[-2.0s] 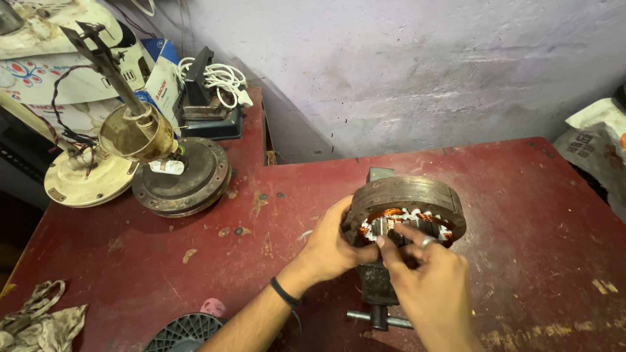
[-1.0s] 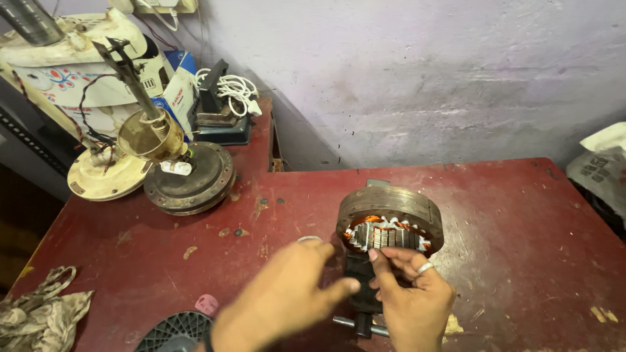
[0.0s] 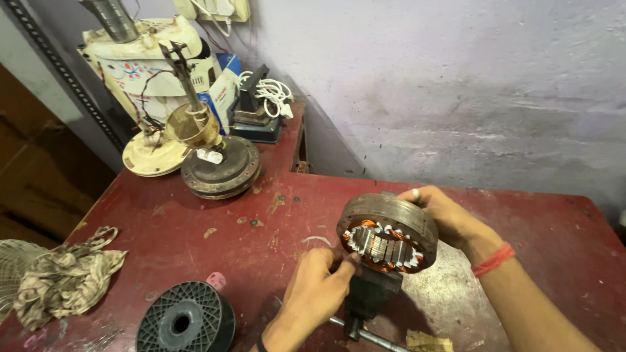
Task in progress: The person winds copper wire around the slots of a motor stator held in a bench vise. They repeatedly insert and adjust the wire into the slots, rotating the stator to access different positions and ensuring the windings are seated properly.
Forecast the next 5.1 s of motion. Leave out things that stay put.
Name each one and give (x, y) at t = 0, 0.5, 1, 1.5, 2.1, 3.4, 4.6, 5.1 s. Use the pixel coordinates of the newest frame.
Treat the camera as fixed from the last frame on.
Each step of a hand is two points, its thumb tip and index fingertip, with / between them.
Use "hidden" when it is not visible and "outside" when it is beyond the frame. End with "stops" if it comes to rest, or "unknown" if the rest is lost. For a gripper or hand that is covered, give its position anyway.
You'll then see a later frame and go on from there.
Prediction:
left hand: (355, 257)/(353, 278) (353, 257)/(355, 277) (354, 252)/(356, 274) (354, 254)/(354, 276) (358, 262)/(349, 266) (369, 282)/(359, 263) (364, 278)/(346, 272) (369, 272)/(361, 279)
right hand: (399, 210)/(390, 212) (393, 221)/(388, 212) (398, 219)/(390, 210) (395, 220)/(388, 209) (398, 217)/(391, 207) (382, 236)/(387, 240) stops

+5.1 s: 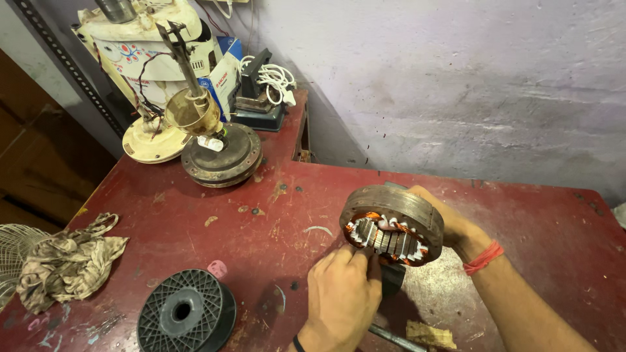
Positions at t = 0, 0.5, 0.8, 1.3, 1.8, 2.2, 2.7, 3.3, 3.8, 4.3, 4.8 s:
thin copper wire strand: (370, 248) (369, 252) (376, 252) (376, 257) (350, 281) (328, 301) (357, 255) (351, 248) (368, 276) (358, 244) (353, 246)
left hand: (374, 262)/(366, 268) (371, 266)/(368, 265) (377, 260)/(374, 255) (375, 263)/(370, 260) (354, 238)/(330, 180) (355, 254)/(370, 210) (353, 253)/(368, 219) (351, 253)/(367, 215) (348, 250)/(368, 212) stops
right hand: (387, 224)/(391, 229) (384, 226)/(389, 229) (388, 226)/(389, 228) (389, 225)/(389, 227) (451, 213)/(441, 207) (375, 292)/(369, 279) (368, 279)/(362, 264) (372, 281)/(369, 275) (368, 284)/(373, 273) (375, 277)/(362, 251) (354, 265)/(358, 255)

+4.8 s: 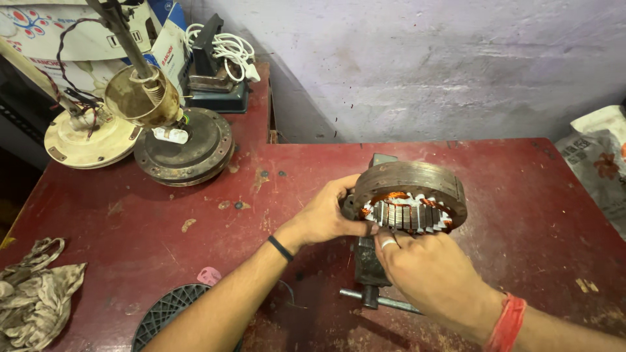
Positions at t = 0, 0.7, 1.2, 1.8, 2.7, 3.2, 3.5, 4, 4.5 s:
right hand: (386, 251)/(386, 240) (390, 266)/(388, 239) (376, 242)/(385, 237) (385, 243)/(396, 243) (389, 251)/(393, 232) (381, 241)/(388, 230) (383, 241)/(387, 231) (392, 245)/(393, 232) (392, 269)/(390, 234)

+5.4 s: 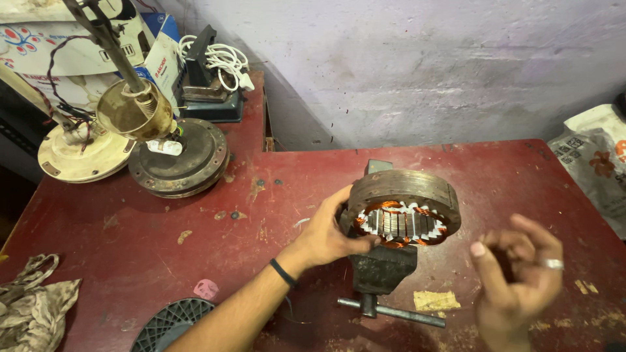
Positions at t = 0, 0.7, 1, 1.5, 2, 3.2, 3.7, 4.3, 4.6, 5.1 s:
left hand: (379, 244)/(382, 189) (376, 242)/(380, 191) (375, 240)/(373, 188) (372, 240)/(380, 189) (376, 245)/(380, 190) (379, 244)/(378, 191) (382, 248)/(380, 188) (384, 251)/(379, 182) (383, 264)/(346, 198) (350, 288)/(338, 242)
right hand: (473, 244)/(505, 221) (385, 242)/(390, 217) (388, 240)/(398, 205) (387, 243)/(393, 211) (393, 245)/(399, 214) (390, 242)/(392, 216) (391, 246)/(393, 221) (390, 248)/(396, 214) (457, 249)/(471, 215) (384, 285)/(382, 265)

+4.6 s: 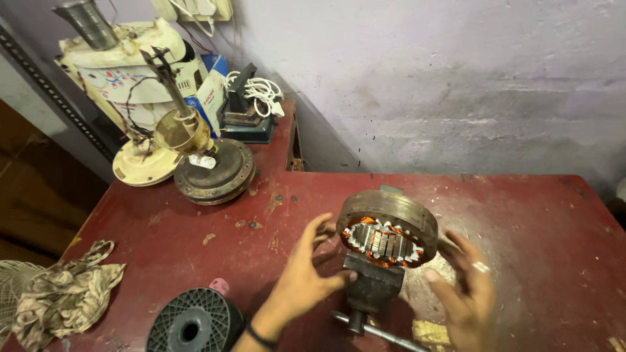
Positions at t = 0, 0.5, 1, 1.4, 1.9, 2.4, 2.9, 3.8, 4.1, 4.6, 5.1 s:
black plastic wire spool: (194, 324) (194, 324) (194, 324) (194, 324) (194, 324) (194, 324) (194, 324) (195, 334) (204, 346) (204, 300) (121, 304)
thin copper wire strand: hidden (345, 275) (337, 265) (335, 271) (323, 291) (356, 258) (344, 261) (309, 290) (309, 290) (292, 320) (328, 284)
left hand: (354, 277)/(330, 215) (325, 295)/(320, 253) (315, 290)/(327, 239) (328, 282)/(334, 273) (308, 311)/(312, 306) (352, 255)/(345, 266) (349, 260)/(334, 262) outside/(202, 288) outside/(207, 287) (194, 309)/(205, 233) (89, 289)/(134, 233)
right hand: (428, 272)/(448, 243) (360, 298)/(358, 279) (346, 287)/(343, 258) (343, 288)/(343, 260) (342, 277)/(346, 264) (368, 274)/(364, 264) (443, 287)/(448, 275) outside (263, 346)/(247, 293) (306, 313)/(297, 326) (347, 304)/(343, 307)

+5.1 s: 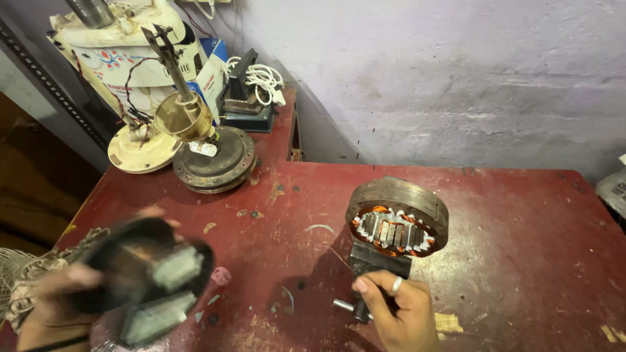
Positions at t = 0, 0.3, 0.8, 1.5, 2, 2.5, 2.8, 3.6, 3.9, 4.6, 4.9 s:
black plastic wire spool: (142, 282) (154, 282) (166, 302) stops
thin copper wire strand: (344, 264) (346, 311) (413, 269) (388, 231) (386, 228) (377, 232) (380, 235) (358, 240) (356, 238) (364, 238) (358, 249)
left hand: (109, 267)/(148, 214) (168, 286)/(139, 233) (223, 295)/(195, 236) (349, 254)/(345, 271) (382, 233)/(371, 262) (374, 235)/(365, 251) (378, 236)/(368, 250) (360, 240)/(350, 248) (356, 240)/(348, 245) (362, 242)/(351, 255) (355, 254)/(347, 272)
right hand: (362, 284)/(358, 287) (347, 333)/(355, 337) (417, 279)/(420, 263) (384, 241)/(396, 220) (386, 248)/(393, 214) (507, 210)/(498, 210) (417, 192)/(407, 197) (410, 200)/(405, 193) (407, 206)/(401, 194) (404, 204)/(397, 193) (402, 197)/(395, 193)

